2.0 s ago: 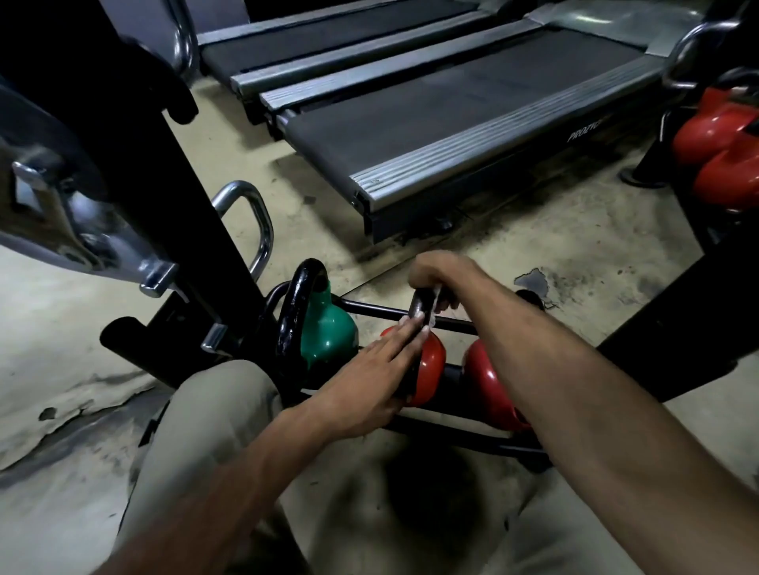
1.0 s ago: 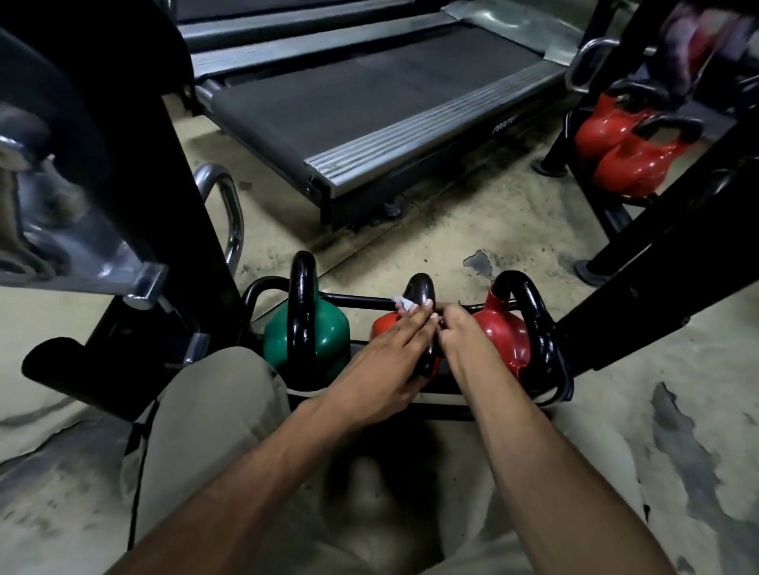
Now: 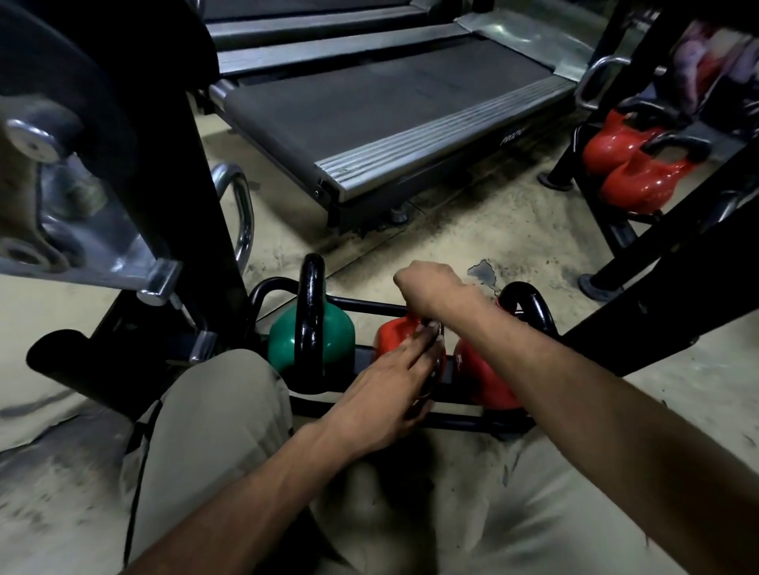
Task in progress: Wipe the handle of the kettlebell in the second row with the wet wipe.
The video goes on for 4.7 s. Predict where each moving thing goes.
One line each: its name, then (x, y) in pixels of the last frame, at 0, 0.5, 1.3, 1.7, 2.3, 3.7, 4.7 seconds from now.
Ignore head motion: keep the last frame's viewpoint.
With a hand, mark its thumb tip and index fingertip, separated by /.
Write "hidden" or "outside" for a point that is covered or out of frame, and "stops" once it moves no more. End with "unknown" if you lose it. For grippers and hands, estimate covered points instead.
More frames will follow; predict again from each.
white wet wipe: (421, 306) (411, 315) (431, 314) (412, 291) hidden hidden (417, 334)
left hand: (431, 396)/(441, 332) (431, 404)/(438, 338) (420, 436)/(430, 365) (416, 429)/(429, 366) (409, 420)/(427, 366) (413, 407)/(426, 367) (399, 402)/(405, 348)
right hand: (417, 291)/(410, 289) (437, 323)/(411, 320) (434, 339)/(429, 320) (439, 312)/(413, 305) (413, 322)/(415, 311) (419, 321)/(417, 314) (440, 345)/(424, 342)

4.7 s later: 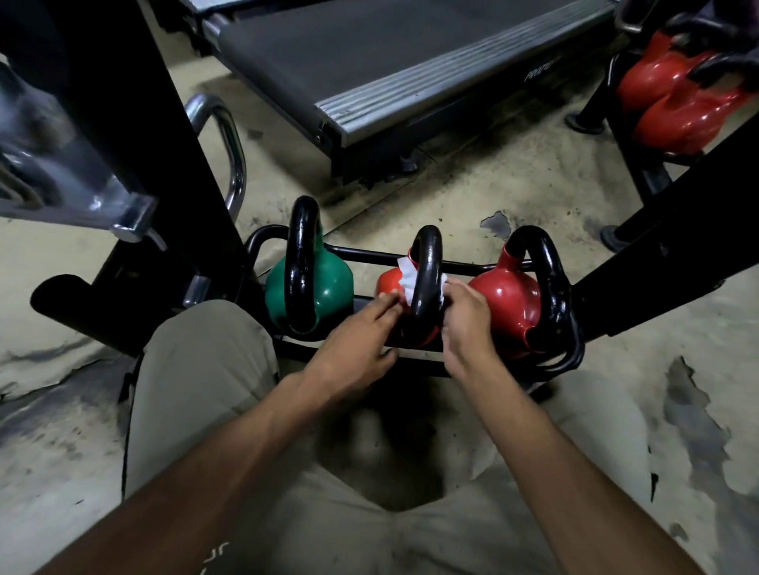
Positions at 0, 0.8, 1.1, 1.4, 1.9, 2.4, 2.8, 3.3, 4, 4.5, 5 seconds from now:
white wet wipe: (414, 280) (405, 303) (401, 312) (424, 325) (428, 341) (399, 312) (400, 318) (434, 332) (392, 330) (445, 320) (443, 265)
left hand: (396, 348)/(402, 295) (394, 340)/(402, 307) (393, 335)/(406, 304) (403, 340)/(409, 301) (406, 342)/(412, 302) (404, 341)/(403, 325) (406, 343)/(399, 291) (405, 341)/(399, 288) (391, 336)/(399, 290) (406, 341)/(398, 288) (413, 344)/(427, 268)
right hand: (438, 291)/(422, 288) (398, 324)/(412, 312) (412, 341)/(408, 332) (428, 331)/(430, 338) (431, 341)/(439, 335) (435, 310)/(411, 297) (428, 312)/(412, 308) (436, 334)/(438, 314) (400, 327)/(413, 317) (451, 317)/(436, 302) (447, 275)/(430, 261)

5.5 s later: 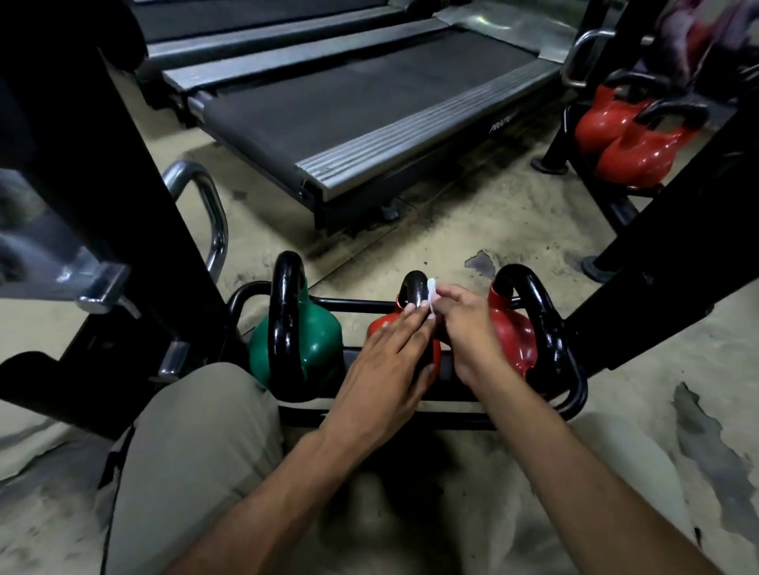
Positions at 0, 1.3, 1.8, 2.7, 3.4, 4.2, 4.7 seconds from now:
white wet wipe: (431, 294) (402, 309) (411, 279) (428, 331) (431, 340) (467, 338) (535, 284)
left hand: (432, 362)/(433, 312) (431, 374)/(429, 315) (409, 382)/(424, 332) (406, 348)/(418, 333) (410, 380)/(421, 369) (434, 368)/(442, 350) (543, 370)/(563, 298)
right hand: (433, 301)/(422, 294) (417, 313)/(395, 308) (410, 282)/(407, 281) (435, 343)/(424, 329) (438, 361)/(431, 333) (483, 335)/(474, 323) (518, 260)/(527, 271)

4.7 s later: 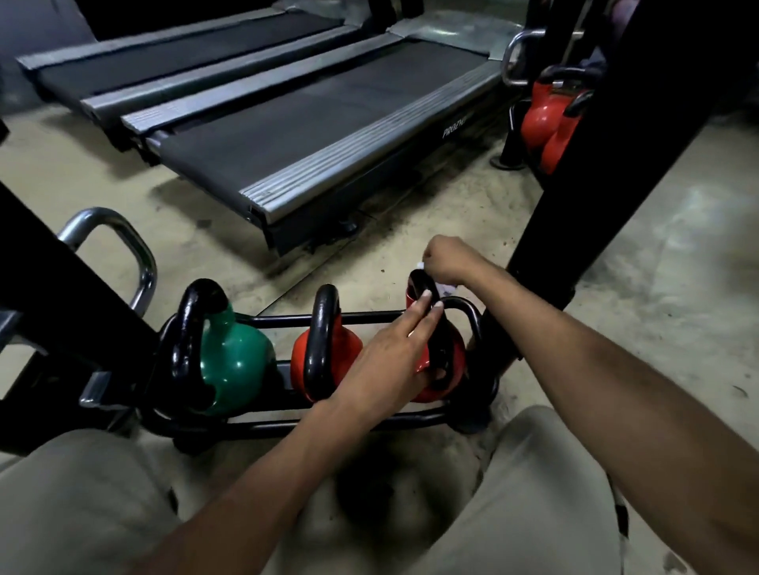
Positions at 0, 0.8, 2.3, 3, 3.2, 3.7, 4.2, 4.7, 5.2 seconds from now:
white wet wipe: (441, 285) hidden (401, 267) (400, 293) (411, 272) (407, 299) (407, 271) (402, 305) (413, 301)
left hand: (431, 367)/(441, 298) (428, 368)/(442, 291) (441, 367)/(431, 303) (443, 399)/(425, 333) (445, 390)/(426, 328) (444, 389)/(426, 324) (442, 391)/(429, 339) (440, 392)/(423, 326) (439, 403)/(428, 349)
right hand: (423, 264)/(433, 273) (409, 269)/(427, 280) (406, 270)/(405, 271) (430, 292)/(411, 293) (418, 280)/(412, 285) (438, 285)/(420, 291) (416, 296)/(408, 290) (434, 314)/(409, 311) (410, 311)/(409, 302)

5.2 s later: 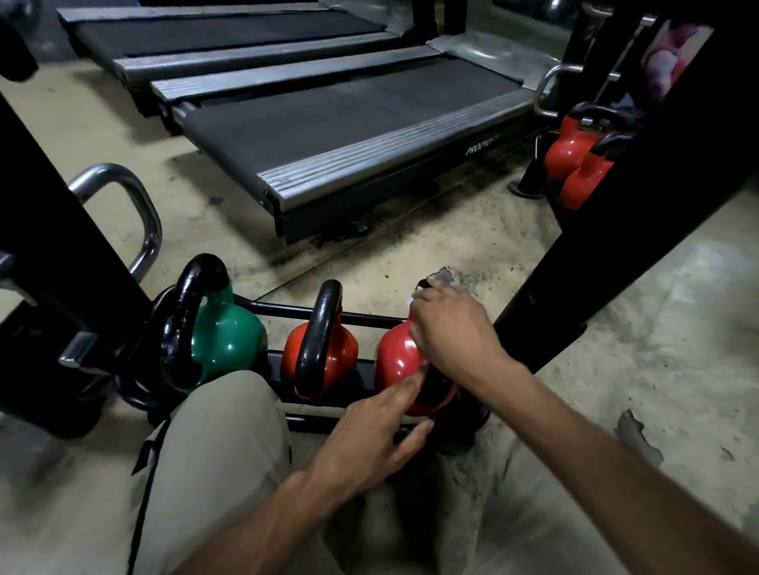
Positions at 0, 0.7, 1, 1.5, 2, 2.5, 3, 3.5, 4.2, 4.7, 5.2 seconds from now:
white wet wipe: (419, 311) (439, 307) (414, 314) (430, 307) (431, 308) (451, 337) (435, 310) (438, 343) (456, 356) (458, 360) (460, 364)
left hand: (432, 419)/(428, 361) (431, 415)/(426, 350) (431, 417)/(426, 353) (431, 414)/(426, 356) (431, 412)/(425, 357) (430, 412)/(427, 352) (427, 413)/(419, 356) (425, 417)/(419, 369) (423, 411)/(421, 370) (421, 410)/(421, 387) (424, 400)/(427, 368)
right hand: (415, 320)/(414, 311) (441, 312)/(440, 313) (440, 327)/(422, 319) (445, 346)/(426, 328) (455, 348)/(419, 322) (456, 360)/(439, 329) (438, 349)/(425, 336) (459, 359)/(435, 343) (456, 356)/(449, 351) (407, 363)/(432, 361) (459, 370)/(455, 360)

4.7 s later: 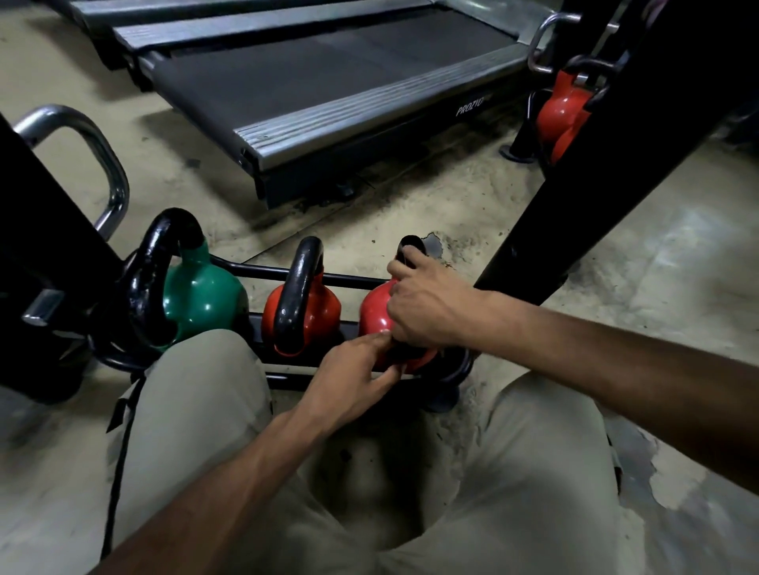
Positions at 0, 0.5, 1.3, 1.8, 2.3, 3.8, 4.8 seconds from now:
white wet wipe: (439, 314) (440, 318) (417, 327) (386, 341) (436, 331) (395, 349) (433, 323)
left hand: (401, 364)/(403, 342) (405, 354)/(408, 324) (401, 364)/(406, 327) (398, 364)/(404, 330) (401, 364)/(404, 315) stops
right hand: (388, 318)/(413, 317) (439, 324)/(436, 314) (434, 328)/(423, 329) (406, 345)/(404, 340) (442, 337)/(439, 334) (409, 350)/(406, 351) (436, 328)/(428, 309)

